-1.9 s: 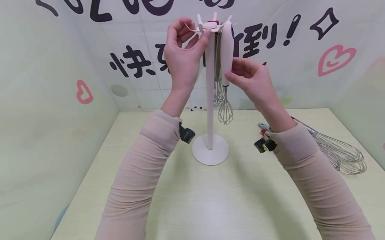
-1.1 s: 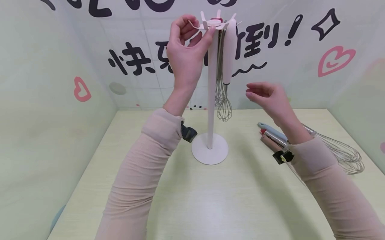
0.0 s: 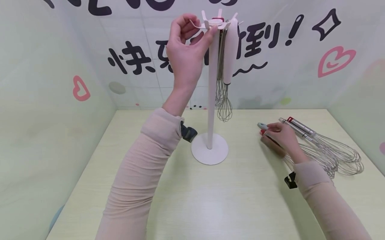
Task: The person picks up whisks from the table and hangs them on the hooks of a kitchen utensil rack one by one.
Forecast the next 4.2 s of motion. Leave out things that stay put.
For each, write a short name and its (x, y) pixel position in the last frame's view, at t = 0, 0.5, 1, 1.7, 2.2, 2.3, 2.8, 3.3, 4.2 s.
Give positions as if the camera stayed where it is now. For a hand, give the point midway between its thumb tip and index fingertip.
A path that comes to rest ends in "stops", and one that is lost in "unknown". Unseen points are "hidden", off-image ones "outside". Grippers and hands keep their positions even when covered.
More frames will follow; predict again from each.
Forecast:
wooden-handled whisk: (283, 154) (289, 156) (294, 155) (293, 156) (291, 158) (291, 158) (290, 155) (290, 151) (289, 135)
left hand: (201, 25) (202, 24) (206, 24) (211, 24) (212, 24) (211, 24) (201, 23) stops
right hand: (261, 129) (264, 138) (261, 139) (261, 143) (265, 148) (265, 148) (264, 141) (261, 135) (262, 119)

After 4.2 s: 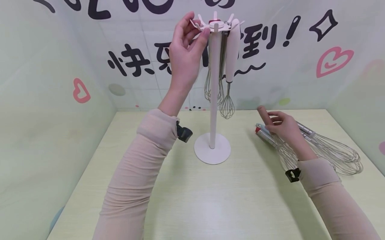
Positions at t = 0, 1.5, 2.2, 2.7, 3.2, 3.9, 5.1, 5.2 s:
wooden-handled whisk: (274, 135) (263, 121) (262, 110) (263, 93) (263, 77) (257, 66) (246, 66) (245, 66)
left hand: (195, 23) (201, 25) (204, 27) (208, 28) stops
right hand: (260, 119) (252, 102) (253, 91) (255, 75) (256, 57) (249, 46) (235, 49) (234, 49)

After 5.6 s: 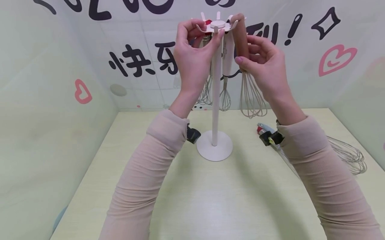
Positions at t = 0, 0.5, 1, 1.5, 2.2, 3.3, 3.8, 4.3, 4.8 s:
left hand: (208, 29) (208, 29) (209, 29) (208, 28) (195, 28) (189, 24) (192, 24) stops
right hand: (233, 49) (232, 50) (233, 50) (232, 51) (239, 57) (259, 96) (262, 109) (261, 122) (262, 129)

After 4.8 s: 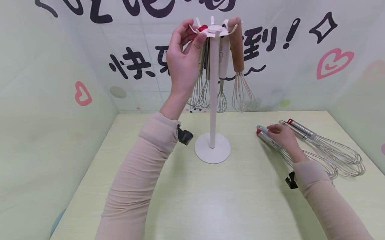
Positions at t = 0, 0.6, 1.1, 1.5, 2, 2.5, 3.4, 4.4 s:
steel whisk with red cap: (282, 150) (281, 150) (281, 150) (280, 152) (278, 154) (278, 154) (275, 143) (266, 115)
left hand: (194, 28) (194, 29) (196, 30) (198, 29) (200, 30) (204, 30) stops
right hand: (261, 131) (262, 135) (262, 137) (262, 139) (259, 141) (260, 145) (260, 130) (256, 96)

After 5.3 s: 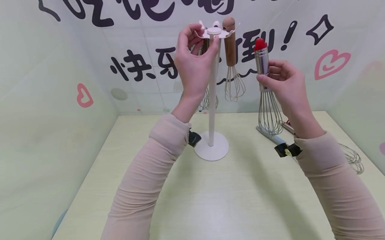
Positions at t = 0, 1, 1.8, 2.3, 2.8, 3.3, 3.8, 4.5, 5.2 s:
steel whisk with red cap: (265, 87) (261, 74) (258, 67) (256, 67) (256, 67) (252, 72) (239, 78) (232, 80) (230, 77)
right hand: (255, 70) (249, 59) (246, 53) (244, 53) (245, 52) (239, 58) (229, 65) (225, 71) (223, 78)

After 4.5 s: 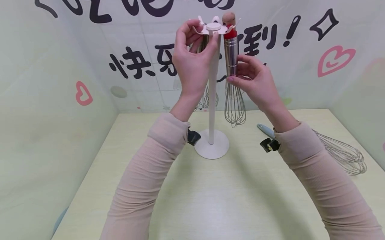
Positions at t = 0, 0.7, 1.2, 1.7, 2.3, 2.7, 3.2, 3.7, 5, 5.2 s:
left hand: (203, 29) (202, 30) (202, 30) (203, 29) (201, 28) (202, 29) (203, 31) (205, 31) (191, 25) (191, 25)
right hand: (225, 68) (224, 75) (235, 81) (252, 98) (269, 114) (274, 123) (276, 129) (275, 133) (272, 137) (272, 138)

